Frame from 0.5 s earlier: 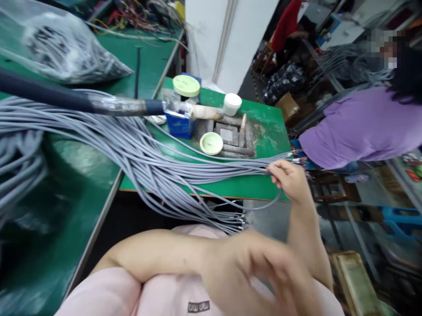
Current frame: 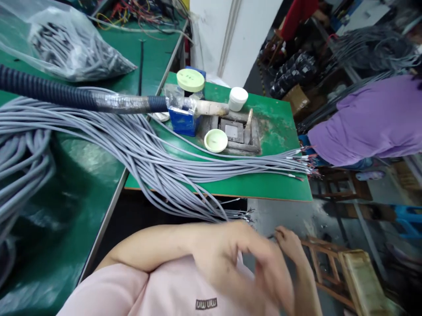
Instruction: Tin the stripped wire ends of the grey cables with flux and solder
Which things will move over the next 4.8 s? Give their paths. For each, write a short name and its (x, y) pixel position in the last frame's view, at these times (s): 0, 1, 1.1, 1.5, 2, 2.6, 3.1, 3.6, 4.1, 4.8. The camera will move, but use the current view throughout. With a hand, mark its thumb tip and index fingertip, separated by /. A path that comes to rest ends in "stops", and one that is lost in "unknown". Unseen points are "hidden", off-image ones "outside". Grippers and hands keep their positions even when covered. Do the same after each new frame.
grey cable with stripped wire ends: (270, 237) (253, 204) (246, 220) (210, 240) (212, 249) (212, 241) (214, 246) (216, 249) (225, 241) (221, 213)
right hand: (276, 228)/(276, 233) (313, 188)/(299, 182) (299, 194)/(284, 190) (229, 216)/(223, 219) (233, 205)/(227, 211) (231, 204)/(235, 185) (235, 197)/(230, 180) (236, 194)/(231, 181) (245, 165)/(240, 156) (220, 145)/(215, 143)

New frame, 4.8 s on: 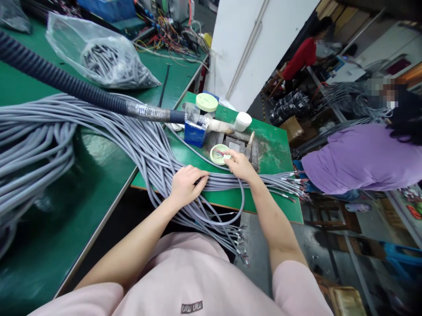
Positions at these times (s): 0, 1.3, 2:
grey cable with stripped wire ends: (218, 223) (220, 211) (222, 212)
right hand: (225, 159)/(220, 156) (241, 151)/(238, 147) (241, 150)/(238, 146)

